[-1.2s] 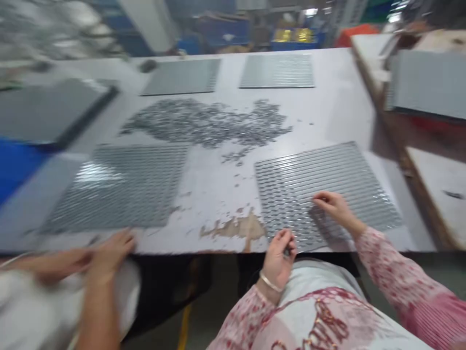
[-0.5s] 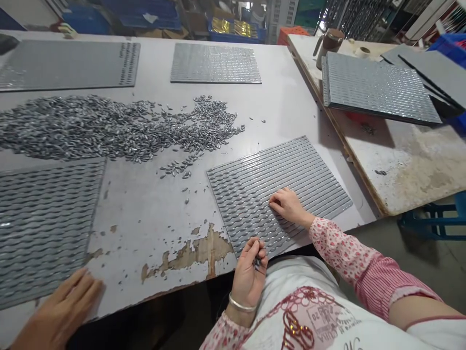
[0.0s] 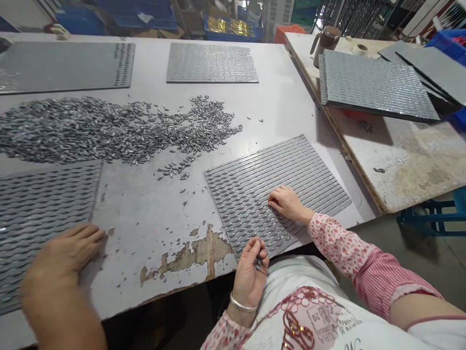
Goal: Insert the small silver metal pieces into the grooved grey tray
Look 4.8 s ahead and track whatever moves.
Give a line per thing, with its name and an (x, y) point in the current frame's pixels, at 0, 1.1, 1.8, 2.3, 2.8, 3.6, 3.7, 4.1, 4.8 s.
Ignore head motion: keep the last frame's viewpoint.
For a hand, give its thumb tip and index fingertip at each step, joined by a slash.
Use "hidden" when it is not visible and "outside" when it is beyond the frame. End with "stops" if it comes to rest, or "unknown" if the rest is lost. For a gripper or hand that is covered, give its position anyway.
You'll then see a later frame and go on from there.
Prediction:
handful of small silver metal pieces: (258, 261) (258, 249) (258, 256) (257, 258) (254, 256) (256, 252) (255, 251) (252, 248) (255, 253)
left hand: (259, 243)/(257, 240) (256, 238)/(258, 230) (258, 238)/(258, 236) (254, 235)/(257, 236) (255, 239)/(254, 236) (256, 234)/(254, 232) (257, 234)/(254, 232) (251, 237)/(252, 228) (257, 234)/(254, 231)
right hand: (268, 203)/(270, 203) (266, 210)/(266, 213) (268, 197)/(268, 200) (258, 235)/(257, 233) (265, 196)/(265, 198) (259, 230)/(258, 227) (258, 235)/(259, 232) (263, 198)/(263, 200) (262, 197)/(263, 198)

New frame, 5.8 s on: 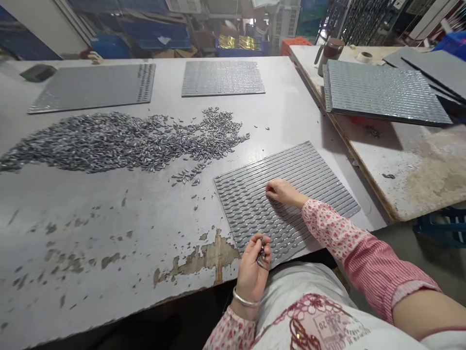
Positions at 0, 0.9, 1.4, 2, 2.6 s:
handful of small silver metal pieces: (261, 256) (253, 256) (258, 256) (254, 249) (251, 255)
left hand: (262, 240)/(261, 237) (252, 237)/(255, 233) (257, 240)/(257, 237) (254, 234)/(250, 231) (249, 238)/(250, 233)
right hand: (269, 192)/(268, 195) (259, 193)/(258, 195) (258, 195)/(257, 196) (254, 227)/(254, 225) (267, 190)/(264, 191)

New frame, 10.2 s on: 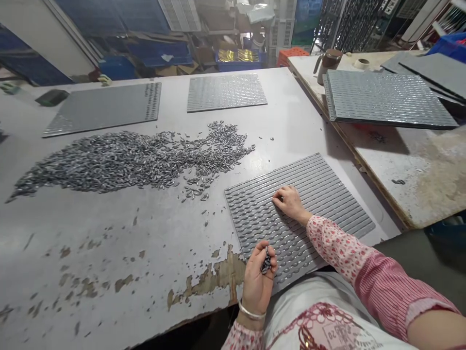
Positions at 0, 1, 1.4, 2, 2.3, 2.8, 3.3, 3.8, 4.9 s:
handful of small silver metal pieces: (267, 262) (264, 258) (262, 258) (260, 255) (261, 256) (262, 256) (262, 257) (262, 261) (262, 250)
left hand: (267, 250)/(266, 245) (263, 241)/(263, 239) (261, 243)/(261, 239) (258, 247)/(260, 238) (257, 245)/(258, 234) (258, 241)/(261, 235) (261, 243)/(261, 240) (261, 244)/(261, 242) (258, 242)/(261, 236)
right hand: (274, 198)/(275, 200) (267, 241)/(266, 237) (265, 199)/(264, 201) (261, 201)/(262, 202) (262, 246)/(261, 246) (263, 246)/(264, 244) (272, 196)/(272, 198) (273, 198)/(274, 199) (261, 196)/(260, 196)

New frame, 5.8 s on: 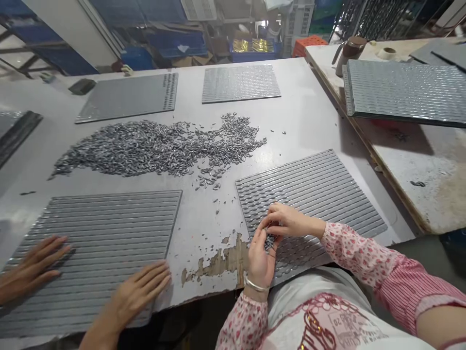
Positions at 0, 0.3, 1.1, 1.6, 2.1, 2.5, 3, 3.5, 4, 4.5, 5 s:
handful of small silver metal pieces: (269, 242) (268, 241) (271, 243) (271, 246) (267, 241) (264, 234) (267, 240) (266, 242) (268, 243) (266, 243) (272, 243)
left hand: (264, 230)/(266, 220) (266, 230)/(268, 223) (271, 230)/(270, 228) (273, 233)/(271, 230) (266, 225)/(265, 226) (262, 226)/(263, 219) (266, 231)/(266, 225) (265, 233)/(265, 228) (267, 232)/(267, 229) (264, 231)/(264, 229) (269, 230)/(270, 227)
right hand: (267, 232)/(263, 230) (267, 231)/(267, 229) (280, 185)/(282, 187) (268, 188)/(272, 187) (269, 205)/(270, 204) (268, 197)/(269, 199) (268, 183)/(269, 183) (267, 184)/(268, 184) (267, 186)/(269, 185) (279, 185)/(280, 185) (278, 186)/(279, 185)

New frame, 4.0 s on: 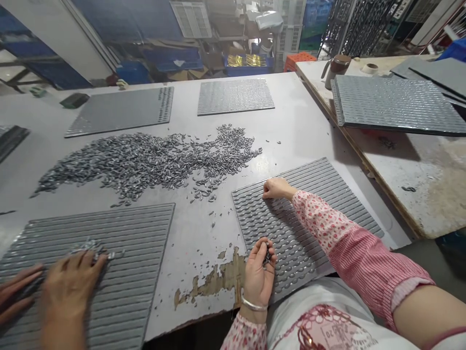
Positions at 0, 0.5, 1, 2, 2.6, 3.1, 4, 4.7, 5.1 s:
handful of small silver metal pieces: (267, 257) (264, 257) (271, 256) (273, 257) (278, 255) (277, 257) (280, 258) (281, 256) (265, 247)
left hand: (265, 244)/(265, 241) (262, 243)/(262, 241) (268, 242)/(268, 239) (271, 243)/(271, 239) (275, 242)/(276, 239) (274, 243)/(276, 240) (278, 243)/(279, 241) (278, 244)/(279, 238) (261, 237)/(264, 233)
right hand: (264, 196)/(266, 195) (276, 194)/(277, 194) (275, 195)/(276, 195) (276, 199)/(278, 198) (277, 203)/(278, 201) (279, 207)/(280, 206) (282, 210)/(282, 208) (288, 228)/(287, 230) (274, 192)/(271, 193)

